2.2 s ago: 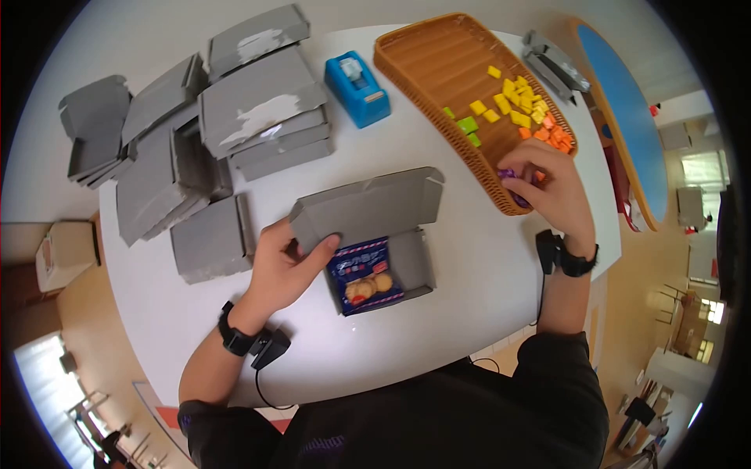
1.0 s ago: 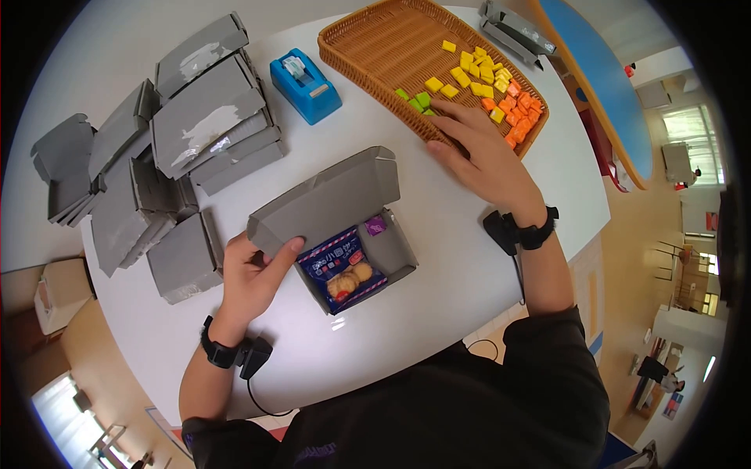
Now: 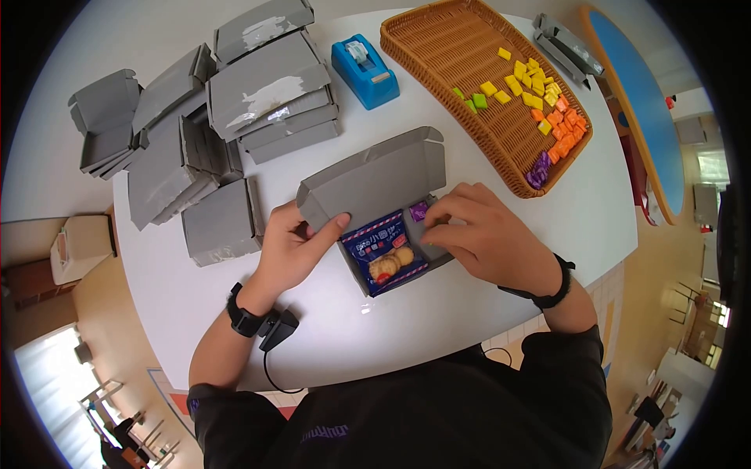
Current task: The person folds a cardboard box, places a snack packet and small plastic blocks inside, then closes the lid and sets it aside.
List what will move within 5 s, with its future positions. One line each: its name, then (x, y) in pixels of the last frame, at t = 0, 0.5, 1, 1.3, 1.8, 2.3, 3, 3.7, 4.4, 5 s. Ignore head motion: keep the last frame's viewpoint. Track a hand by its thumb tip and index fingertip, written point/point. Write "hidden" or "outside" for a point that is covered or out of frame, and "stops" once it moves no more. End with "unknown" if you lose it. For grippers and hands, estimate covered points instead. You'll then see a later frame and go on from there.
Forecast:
orange block: hidden hidden hidden hidden (552, 123) (434, 244) stops
orange block: hidden hidden hidden hidden hidden hidden hidden (556, 130) (433, 220) (525, 140)
right hand: (445, 241)/(438, 241) (446, 234)/(444, 218) (554, 133)/(558, 121) (553, 134)/(556, 126) (549, 138)/(552, 122) (444, 253)/(440, 232) (562, 152)/(558, 127) (559, 137)/(563, 128) (438, 229)/(435, 218) (530, 146)/(533, 141)

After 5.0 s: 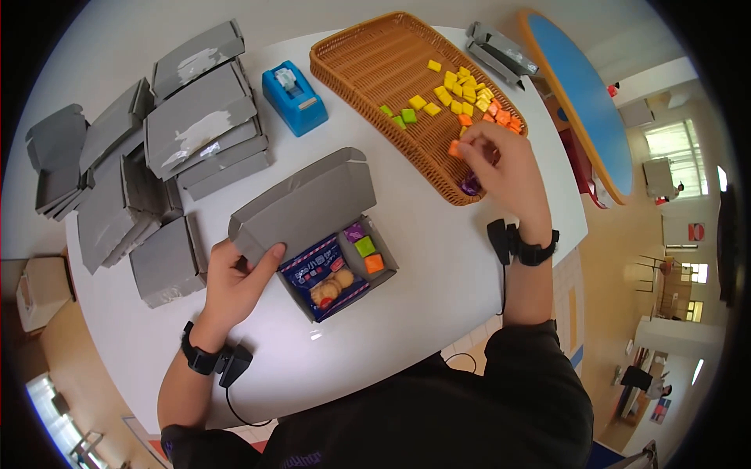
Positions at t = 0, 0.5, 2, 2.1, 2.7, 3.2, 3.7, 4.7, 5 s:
small gray cardboard box: (317, 233) (317, 233) (322, 244) (328, 251) (348, 282) (337, 287) stops
orange block: (455, 149) (463, 121) stops
left hand: (280, 248)/(282, 240) (280, 248)/(282, 241) (256, 298)/(256, 229) (266, 297)/(269, 233) (288, 325)/(308, 289) (303, 342)/(316, 301) (301, 339)/(312, 306) (305, 335)/(311, 312) (305, 337)/(310, 313)
right hand: (461, 154)/(463, 149) (468, 133)/(461, 114) (390, 222)/(372, 179) (389, 224)/(372, 189) (411, 261)/(388, 244) (403, 283)/(386, 266) (407, 282)/(394, 270) (403, 287)/(395, 262) (406, 298)/(393, 267)

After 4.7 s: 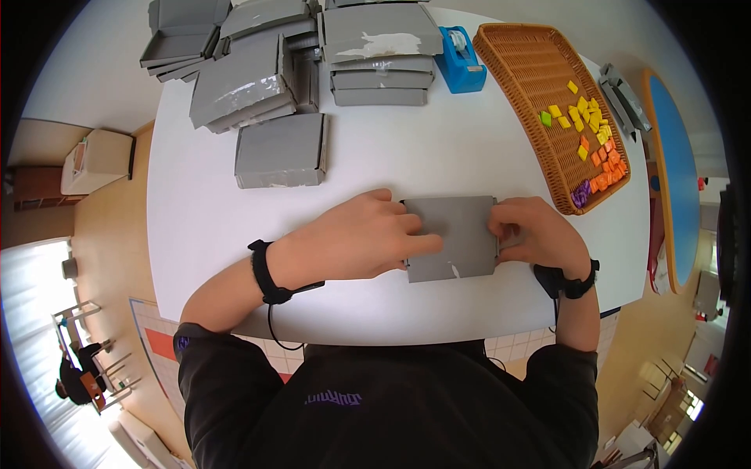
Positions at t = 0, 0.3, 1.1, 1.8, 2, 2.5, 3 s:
small gray cardboard box: (451, 238) (450, 237) (452, 225) (447, 228) (445, 229) (388, 153) (321, 151)
left hand: (399, 268)/(420, 247) (399, 271)/(419, 248) (409, 263)/(452, 219) (421, 267)/(459, 211) (417, 264)/(459, 217) (367, 193)/(404, 136) (295, 188)/(334, 121)
right hand: (501, 261)/(507, 233) (501, 271)/(506, 236) (490, 259)/(474, 190) (490, 271)/(471, 191) (486, 269)/(468, 197) (492, 259)/(485, 177) (492, 258)/(484, 190)

